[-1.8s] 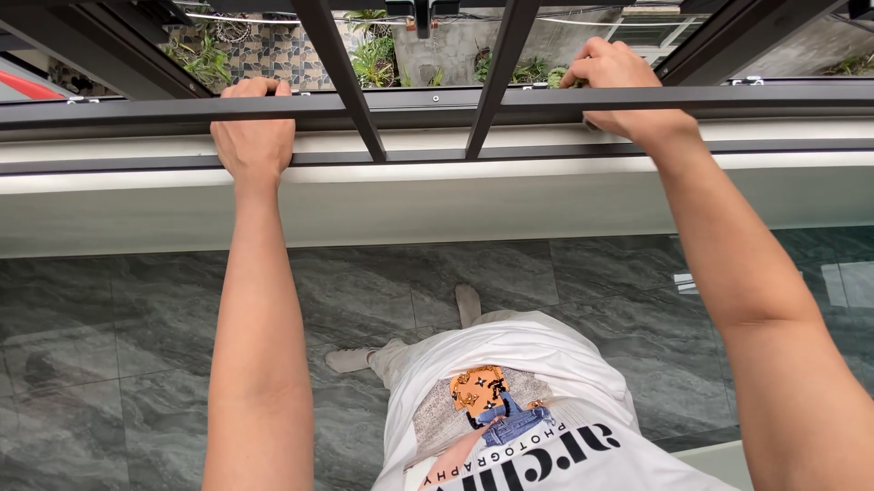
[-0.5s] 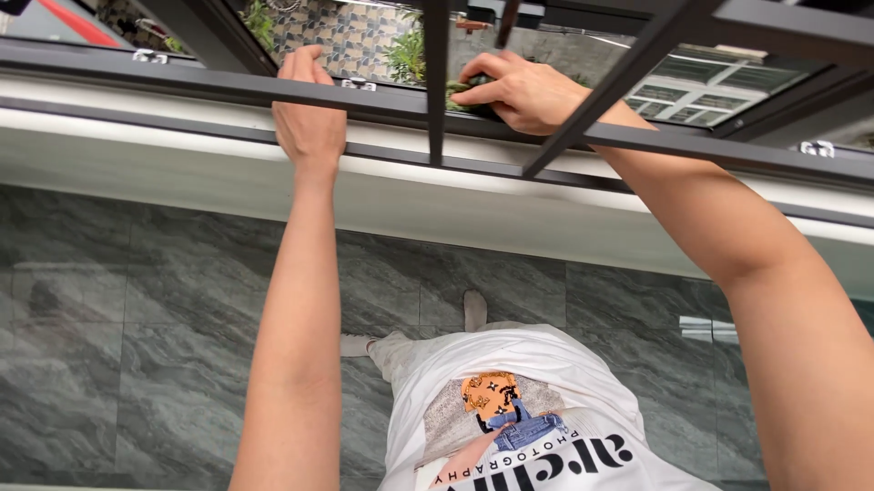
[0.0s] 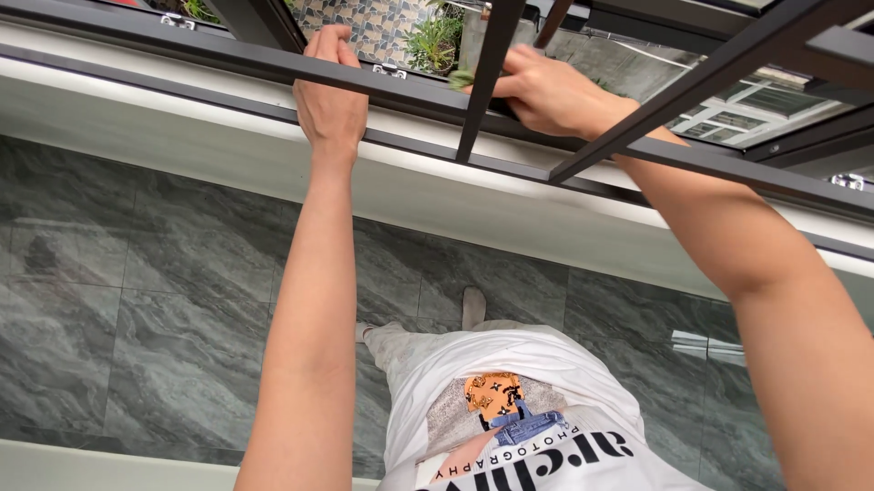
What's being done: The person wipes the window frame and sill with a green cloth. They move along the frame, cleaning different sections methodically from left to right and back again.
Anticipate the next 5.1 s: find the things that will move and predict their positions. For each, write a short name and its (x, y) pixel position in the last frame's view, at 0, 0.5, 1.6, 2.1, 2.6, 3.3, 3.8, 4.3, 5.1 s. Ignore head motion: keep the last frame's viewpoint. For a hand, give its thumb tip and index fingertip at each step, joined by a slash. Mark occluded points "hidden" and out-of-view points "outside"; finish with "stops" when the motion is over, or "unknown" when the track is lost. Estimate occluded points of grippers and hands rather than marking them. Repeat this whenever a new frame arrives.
green cloth: (466, 80) (645, 144) (669, 192) (826, 213) outside (687, 142) (681, 137) (674, 125) (590, 109)
left hand: (340, 46)/(343, 33) (336, 38)/(342, 31) (313, 34)/(310, 45) (505, 154)/(476, 139) (647, 197)/(658, 173) (580, 112)/(531, 100) (572, 117)/(523, 95) (562, 138)/(530, 84) (576, 110)/(548, 76)
right hand: (510, 92)/(468, 97) (676, 154)/(667, 128) (660, 234)/(671, 187) (817, 236)/(830, 197) outside (704, 164)/(671, 155) (716, 163)/(670, 151) (708, 154)/(667, 139) (606, 127)/(577, 112)

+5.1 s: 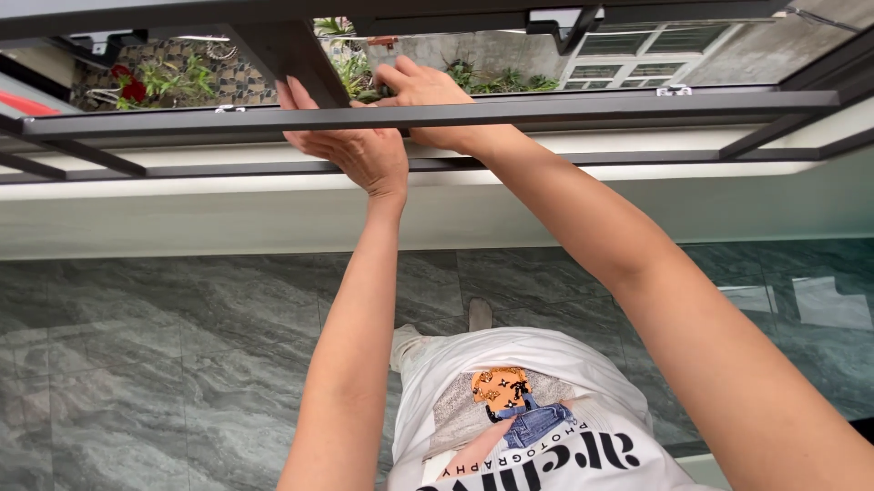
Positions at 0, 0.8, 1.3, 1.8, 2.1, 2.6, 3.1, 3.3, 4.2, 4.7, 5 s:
green cloth: (369, 100) (522, 92) (571, 92) (575, 90) (658, 94) (536, 97) (644, 93) (690, 92) (692, 100) (578, 99) (763, 96)
left hand: (359, 104)/(295, 81) (428, 104)/(428, 100) (429, 110)/(429, 100) (432, 110)/(428, 99) (434, 113)/(431, 100) (430, 110)/(428, 101) (430, 112)/(426, 102) (428, 116)/(428, 101) (461, 154)/(478, 139) (392, 61)/(393, 99) (393, 64)/(395, 105)
right hand: (393, 111)/(357, 105) (568, 114)/(534, 100) (591, 102)/(574, 101) (599, 100)/(578, 99) (666, 109)/(659, 99) (556, 106)/(538, 104) (699, 100)/(712, 98) (686, 114)/(691, 117) (696, 139)/(691, 89) (588, 122)/(568, 96) (772, 122)/(761, 80)

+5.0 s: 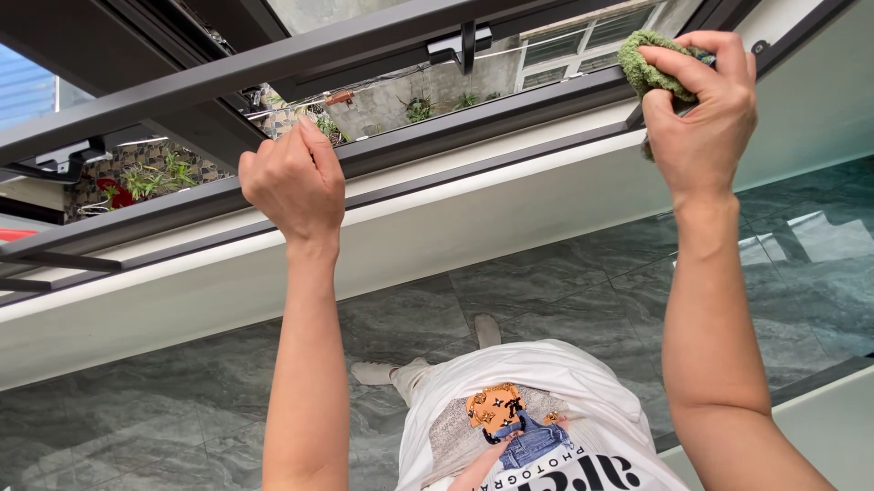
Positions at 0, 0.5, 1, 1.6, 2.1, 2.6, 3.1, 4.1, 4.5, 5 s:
green cloth: (650, 65) (382, 140) (649, 103) (438, 78) (328, 54) (434, 38) (342, 63) (330, 119) (412, 96) (523, 60)
left hand: (299, 123)/(316, 158) (301, 122)/(317, 159) (315, 139)/(327, 147) (382, 163)/(359, 139) (368, 161)/(340, 129) (376, 153)/(360, 147) (383, 165)/(370, 158) (367, 162)/(353, 154) (370, 158)/(358, 156) (372, 156)/(361, 154)
right hand: (667, 87)/(643, 52) (406, 174)/(376, 134) (650, 129)/(647, 83) (443, 77)/(449, 66) (352, 105)/(325, 64) (435, 90)/(437, 50) (362, 108)/(337, 68) (364, 124)/(317, 102) (434, 103)/(414, 83) (544, 69)/(525, 49)

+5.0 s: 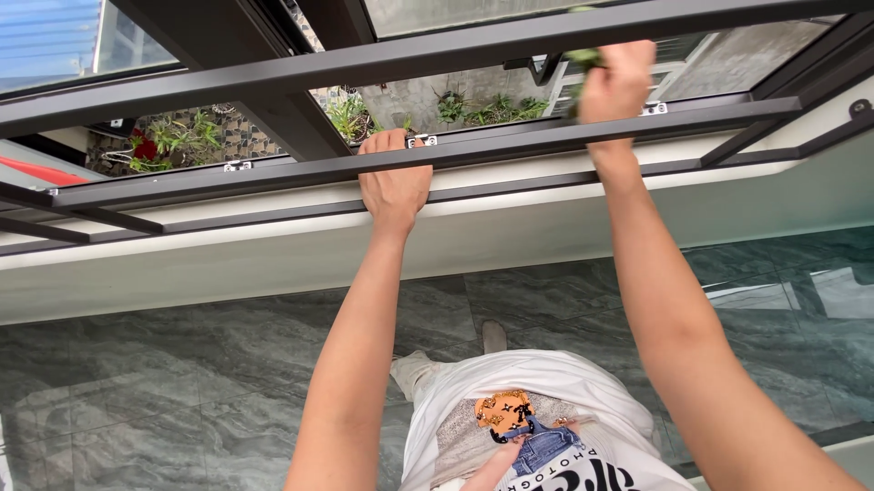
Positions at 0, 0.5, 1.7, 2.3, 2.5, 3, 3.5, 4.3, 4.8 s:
green cloth: (584, 59) (683, 42) (623, 3) (689, 1) (667, 52) (613, 74) (648, 59) (551, 68) (589, 8)
right hand: (604, 71)/(589, 48) (697, 58)/(695, 20) (628, 33)/(631, 6) (663, 48)/outside (667, 65)/(691, 44) (636, 53)/(657, 47) (639, 46)/(664, 29) (559, 81)/(553, 61) (597, 49)/(592, 13)

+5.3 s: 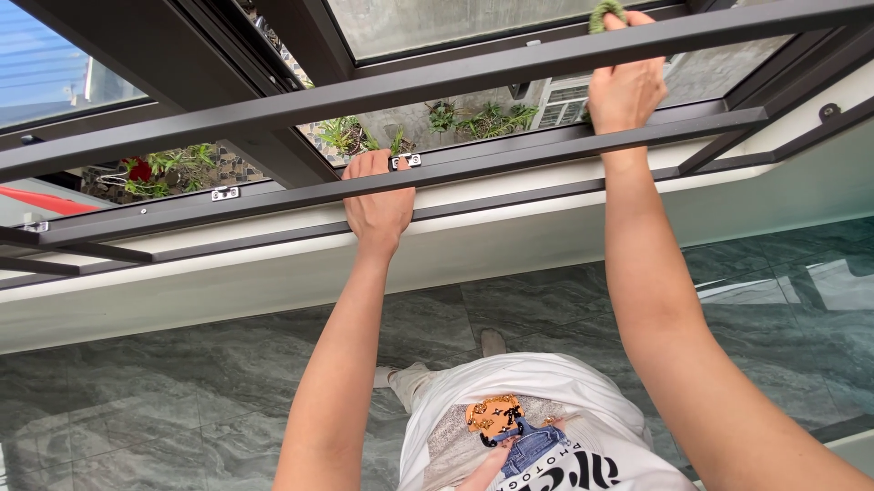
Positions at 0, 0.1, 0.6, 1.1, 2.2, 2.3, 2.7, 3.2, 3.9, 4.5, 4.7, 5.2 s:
green cloth: (605, 16) (631, 13) (649, 19) (540, 38) (499, 48) (486, 50) (451, 53) (450, 52) (375, 127) (414, 61) (477, 54) (569, 83)
right hand: (608, 48)/(606, 18) (631, 39)/(635, 12) (637, 47)/(653, 11) (555, 90)/(535, 80) (469, 105)/(492, 82) (467, 115)/(479, 83) (449, 118)/(455, 60) (444, 107)/(455, 53) (400, 132)/(373, 114) (444, 109)/(418, 68) (487, 121)/(482, 95) (589, 91)/(567, 61)

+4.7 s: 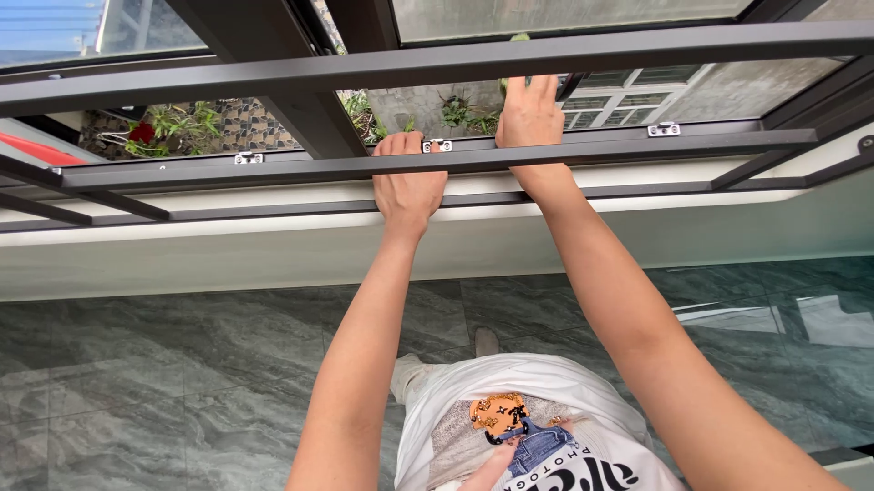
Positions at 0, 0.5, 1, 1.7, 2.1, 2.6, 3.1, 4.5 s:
green cloth: (516, 42) (603, 79) (626, 43) (640, 36) (622, 34) (679, 33) (575, 36) (575, 81)
left hand: (431, 147)/(419, 141) (430, 145)/(421, 141) (430, 149)/(418, 130) (449, 127)/(417, 74) (445, 123)/(413, 72) (446, 125)/(411, 71) (445, 125)/(410, 68) (440, 131)/(407, 72)
right hand: (516, 110)/(516, 83) (623, 90)/(604, 57) (641, 78)/(636, 60) (637, 83)/(635, 39) (622, 77)/(619, 37) (654, 67)/(687, 27) (583, 82)/(570, 46) (578, 93)/(577, 104)

